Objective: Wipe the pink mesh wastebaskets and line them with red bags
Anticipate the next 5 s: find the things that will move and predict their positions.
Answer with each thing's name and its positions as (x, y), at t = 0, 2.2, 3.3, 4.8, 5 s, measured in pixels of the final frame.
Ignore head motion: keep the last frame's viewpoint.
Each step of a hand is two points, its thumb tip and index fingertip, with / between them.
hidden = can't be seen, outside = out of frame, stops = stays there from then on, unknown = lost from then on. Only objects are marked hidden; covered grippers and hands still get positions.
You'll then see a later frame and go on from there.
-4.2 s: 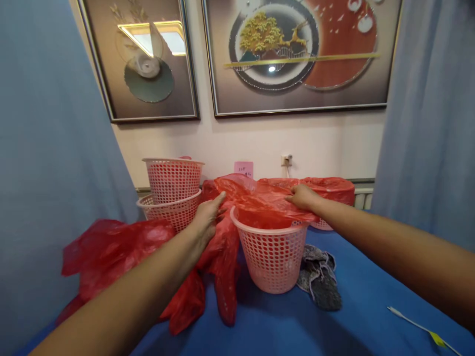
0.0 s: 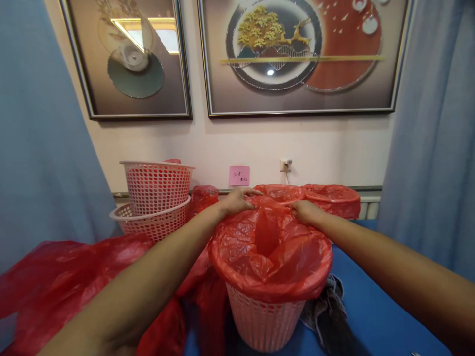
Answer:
pink mesh wastebasket: (267, 302) (263, 308) (262, 328) (317, 241) (372, 226)
red plastic bag: (269, 249) (263, 253) (263, 254) (317, 188) (380, 184)
left hand: (261, 205)/(260, 197) (218, 235)/(220, 237) (213, 292)/(216, 295) (237, 328)/(240, 313) (245, 319)/(249, 308)
right hand: (287, 214)/(289, 210) (308, 241)/(305, 241) (328, 279)/(321, 279) (397, 227)/(397, 226) (461, 229)/(462, 227)

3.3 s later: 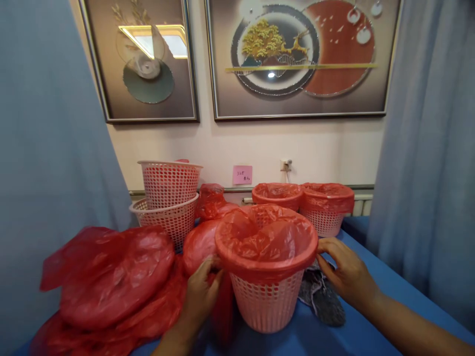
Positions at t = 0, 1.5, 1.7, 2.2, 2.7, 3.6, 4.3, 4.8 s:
pink mesh wastebasket: (266, 287) (307, 217) (351, 208) (376, 244) (370, 243) (367, 247) (340, 244) (340, 244)
red plastic bag: (266, 239) (312, 182) (363, 178) (385, 212) (381, 212) (380, 216) (347, 215) (347, 215)
gray cleaning cloth: (324, 295) (324, 295) (324, 295) (324, 295) (324, 295) (324, 295) (313, 290) (289, 290)
left hand: (225, 267)/(227, 269) (244, 300)/(246, 290) (251, 294)/(254, 286) (272, 286)/(277, 285) (269, 295)/(276, 298) (269, 302)/(276, 302) (270, 309)/(279, 306) (232, 238)/(239, 224)
right hand: (319, 255)/(314, 255) (371, 209)/(370, 209) (420, 210)/(421, 209) (404, 236)/(409, 235) (393, 231)/(397, 231) (396, 238)/(395, 232) (316, 283)/(314, 264) (296, 292)/(288, 280)

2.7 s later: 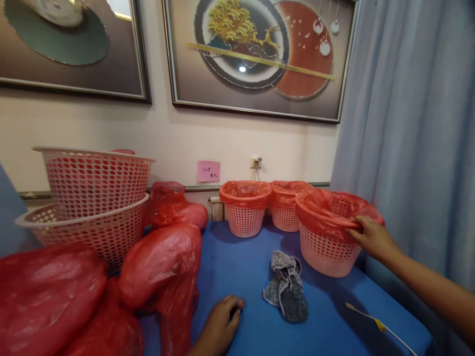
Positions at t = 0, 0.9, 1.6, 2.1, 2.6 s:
pink mesh wastebasket: (331, 240) (329, 244) (309, 247) stops
red plastic bag: (338, 210) (337, 213) (312, 214) stops
gray cleaning cloth: (286, 287) (286, 287) (282, 294) (259, 299) (257, 296)
pink mesh wastebasket: (99, 187) (99, 187) (99, 187) (99, 187) (109, 194)
left hand: (237, 312)/(245, 313) (237, 321)/(244, 319) (238, 328)/(248, 322) (192, 253)/(202, 234) (122, 181)/(117, 171)
right hand: (347, 226)/(350, 226) (350, 233)/(348, 227) (285, 285)/(282, 265) (265, 299)/(257, 286) (263, 294)/(255, 282)

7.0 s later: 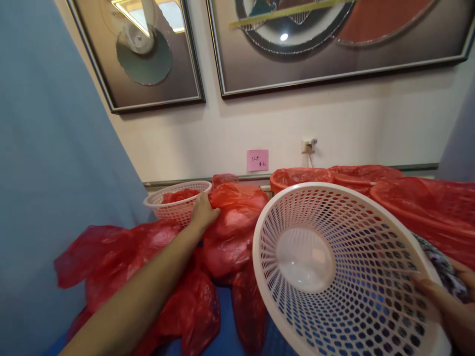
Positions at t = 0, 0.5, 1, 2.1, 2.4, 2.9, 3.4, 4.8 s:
gray cleaning cloth: hidden hidden hidden (329, 332) (376, 334) (385, 299) (326, 245) (335, 274)
pink mesh wastebasket: hidden hidden hidden (296, 269) (305, 270) (333, 267) (319, 249) (310, 242)
red plastic bag: hidden (231, 209) (218, 214) (225, 211) stops

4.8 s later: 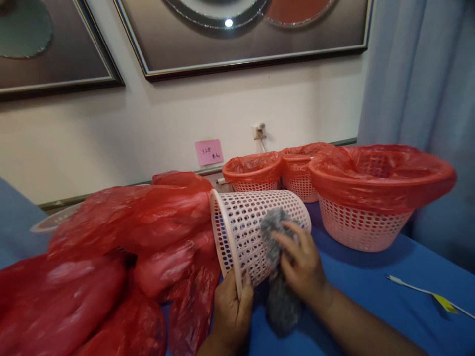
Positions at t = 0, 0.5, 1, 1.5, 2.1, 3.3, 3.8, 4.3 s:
gray cleaning cloth: (278, 259) (277, 257) (258, 267) (276, 238) (263, 252) (290, 253) (309, 247) (302, 254)
left hand: (248, 277)/(257, 271) (250, 278)/(259, 269) (257, 285)/(263, 276) (256, 281)/(265, 268) (261, 284)/(267, 267) (258, 296)/(266, 279) unknown
right hand: (287, 252)/(273, 236) (287, 251)/(275, 235) (273, 281)/(254, 266) (287, 252)/(276, 236) (282, 261)/(267, 248) (291, 247)/(288, 226) (308, 219)/(304, 208) (303, 227)/(298, 215)

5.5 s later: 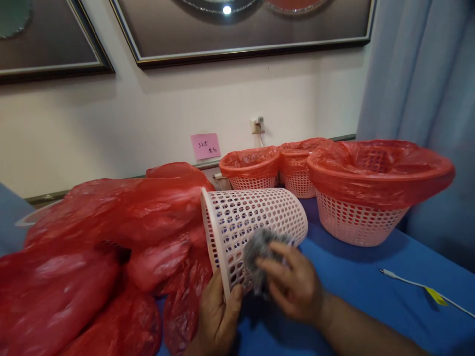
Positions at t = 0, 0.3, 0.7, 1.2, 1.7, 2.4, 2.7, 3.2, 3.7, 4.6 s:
gray cleaning cloth: (261, 256) (302, 247) (287, 263) (280, 269) (262, 271) (295, 256) (285, 250) (290, 264) (265, 256) (289, 245)
left hand: (238, 282)/(245, 256) (245, 286)/(252, 258) (246, 286)/(254, 259) (250, 288)/(258, 260) (257, 296)/(265, 268) (258, 290)/(269, 266) (244, 288)/(233, 253) (248, 297)/(260, 270) (254, 295)/(267, 263) (248, 294)/(264, 266)
right hand: (277, 272)/(263, 257) (304, 218)/(301, 207) (293, 237)/(285, 222) (288, 249)/(277, 232) (274, 284)/(257, 268) (295, 230)/(289, 217) (289, 240)/(281, 224) (297, 235)/(290, 221) (280, 265)/(268, 249) (291, 237)/(286, 221)

